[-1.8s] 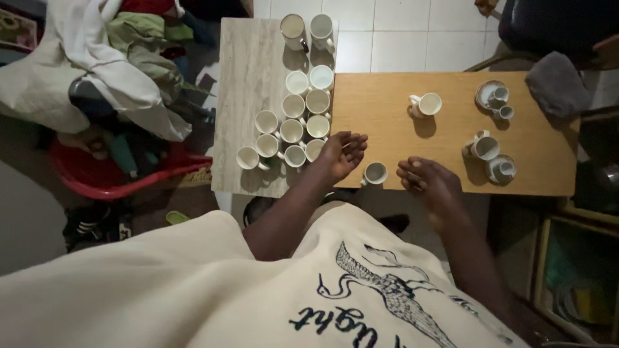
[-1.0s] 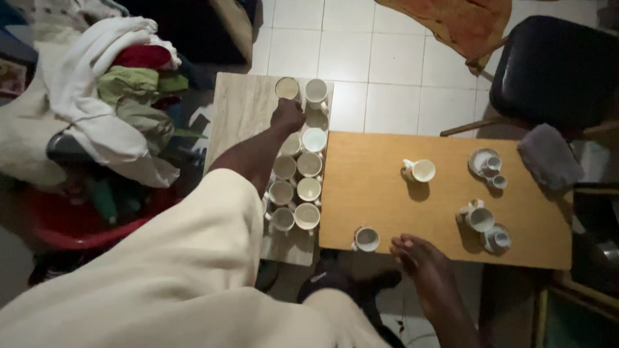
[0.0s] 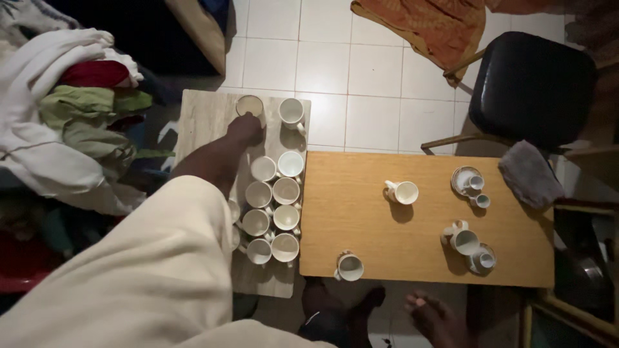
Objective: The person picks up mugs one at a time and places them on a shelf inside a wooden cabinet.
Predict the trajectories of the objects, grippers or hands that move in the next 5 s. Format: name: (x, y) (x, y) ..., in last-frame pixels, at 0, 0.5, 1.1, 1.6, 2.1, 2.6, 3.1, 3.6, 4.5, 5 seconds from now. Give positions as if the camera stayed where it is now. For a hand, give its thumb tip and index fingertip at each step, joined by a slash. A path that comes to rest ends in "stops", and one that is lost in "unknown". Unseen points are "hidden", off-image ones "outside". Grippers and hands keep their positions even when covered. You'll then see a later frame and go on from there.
white ribbed mug with black handle: (250, 109) (252, 140) (387, 308) outside outside outside outside outside hidden hidden
left hand: (262, 131)/(255, 128) (255, 142)/(252, 138) (353, 217)/(346, 232) (460, 264)/(449, 267) (528, 332)/(523, 280) outside/(570, 318) outside/(546, 326) outside/(509, 297) outside unknown
right hand: (423, 299)/(418, 296) (400, 267)/(396, 263) (361, 307)/(407, 235) (498, 315)/(557, 273) outside/(586, 273) outside outside/(613, 304) outside outside unknown

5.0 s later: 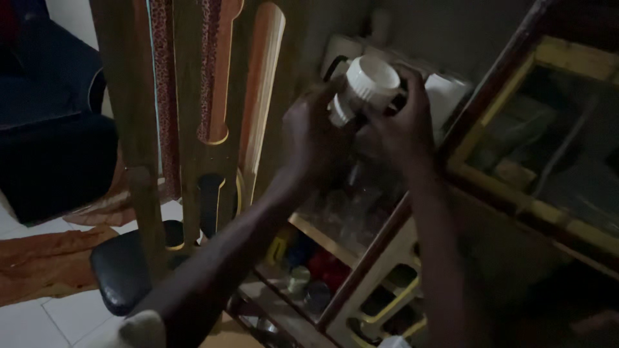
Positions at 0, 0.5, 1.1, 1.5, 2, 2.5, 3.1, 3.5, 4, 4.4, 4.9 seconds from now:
white ribbed mug with black handle: (366, 90) (371, 81) (369, 77) (366, 72) (365, 72) (365, 74) (368, 81) (368, 81) hidden hidden hidden
left hand: (364, 115)/(342, 75) (365, 102)/(353, 72) (358, 113)/(348, 93) (359, 115)/(352, 93) (363, 118)/(351, 90) (356, 133)/(348, 102) (272, 247)/(295, 250) (205, 332)/(231, 327) outside outside outside
right hand: (357, 104)/(394, 68) (366, 82)/(393, 63) (365, 91)/(393, 76) (366, 89)/(388, 80) (362, 89)/(389, 80) (368, 90)/(386, 88) (358, 133)/(359, 138) (310, 266)/(303, 272) outside outside outside

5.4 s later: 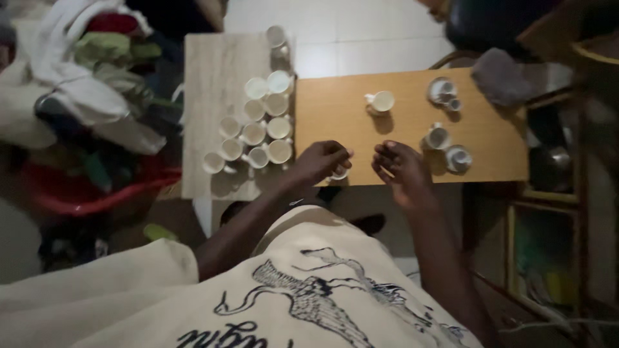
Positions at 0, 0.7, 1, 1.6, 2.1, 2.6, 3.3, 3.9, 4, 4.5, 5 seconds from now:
dark blue floral patterned mug: (280, 152) (280, 152) (280, 152) (280, 152) (280, 152) (267, 136) (271, 132) (334, 134) (360, 140) outside outside
left hand: (347, 149)/(349, 156) (313, 156)/(312, 160) (292, 155)/(292, 159) (283, 156)/(284, 160) (298, 170)/(298, 167) (295, 153)/(293, 149) (301, 153)/(292, 143) (337, 132)/(336, 126) (358, 134)/(360, 131) (496, 210)/(503, 190) outside
right hand: (392, 144)/(387, 146) (368, 150)/(362, 152) (362, 145)/(353, 147) (361, 149)/(353, 150) (357, 143)/(350, 145) (357, 145)/(351, 146) (359, 147)/(352, 147) (392, 141)/(387, 134) (391, 153)/(403, 120) (533, 230)/(585, 187) outside

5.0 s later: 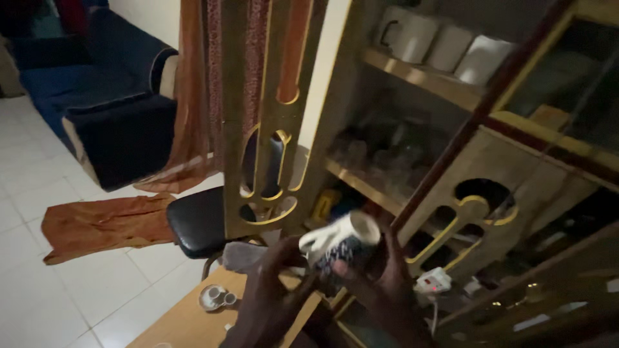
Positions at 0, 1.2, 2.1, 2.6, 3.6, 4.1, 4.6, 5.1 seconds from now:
dark blue floral patterned mug: (343, 247) (445, 53) (431, 51) (431, 55) (443, 58) hidden hidden hidden
left hand: (318, 276)/(309, 241) (425, 89)/(421, 72) (417, 97)/(417, 61) (413, 101)/(419, 65) (268, 297)/(273, 303) (225, 326)/(235, 328) outside outside
right hand: (342, 258)/(360, 220) (434, 70)/(477, 41) (426, 65)/(454, 41) (425, 66)/(455, 45) (349, 285)/(348, 283) (317, 316)/(315, 303) outside/(264, 345) outside

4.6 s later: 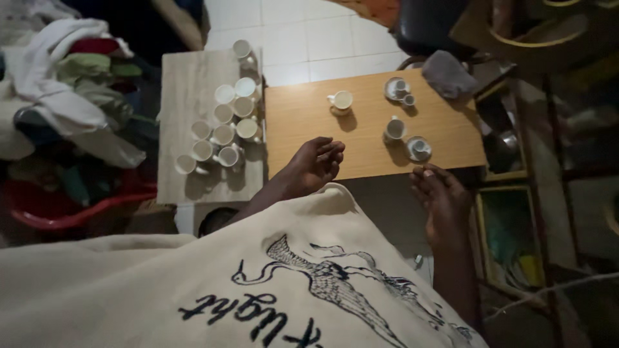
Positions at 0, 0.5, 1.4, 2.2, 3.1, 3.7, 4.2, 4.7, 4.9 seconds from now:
white mug with light blue marbling: (186, 164) (186, 164) (186, 164) (186, 154) (204, 163) (259, 146) (359, 151) (477, 157) outside
left hand: (329, 141)/(335, 146) (278, 145)/(285, 150) (248, 170)/(246, 168) (219, 171)/(215, 161) (222, 154)/(222, 164) (282, 117)/(267, 133) (357, 111)/(335, 133) (430, 136)/(448, 140) (505, 189)/(538, 142)
right hand: (428, 173)/(426, 167) (379, 169)/(380, 164) (266, 185)/(273, 167) (259, 184)/(268, 167) (267, 178)/(270, 157) (313, 151)/(330, 120) (382, 165)/(408, 125) (464, 184)/(521, 146) (518, 194)/(603, 162)

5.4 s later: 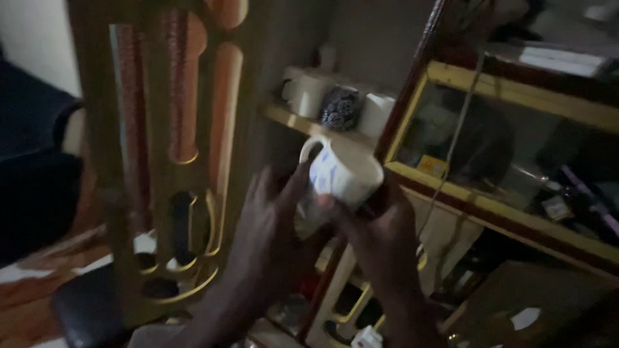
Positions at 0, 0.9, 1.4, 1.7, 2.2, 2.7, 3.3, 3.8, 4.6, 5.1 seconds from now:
white mug with light blue marbling: (342, 177) (361, 8) (354, 40) (353, 47) (350, 51) (350, 46) hidden hidden hidden hidden
left hand: (334, 234)/(310, 161) (310, 23)/(308, 2) (313, 20)/(311, 9) (316, 17)/(311, 12) (321, 3)/(311, 2) outside outside (286, 54)/(294, 47) (142, 289)/(171, 279) outside
right hand: (324, 199)/(349, 167) (355, 6)/outside (350, 36)/(365, 27) (349, 45)/(364, 36) (348, 47)/(365, 41) (349, 44)/(362, 34) unknown

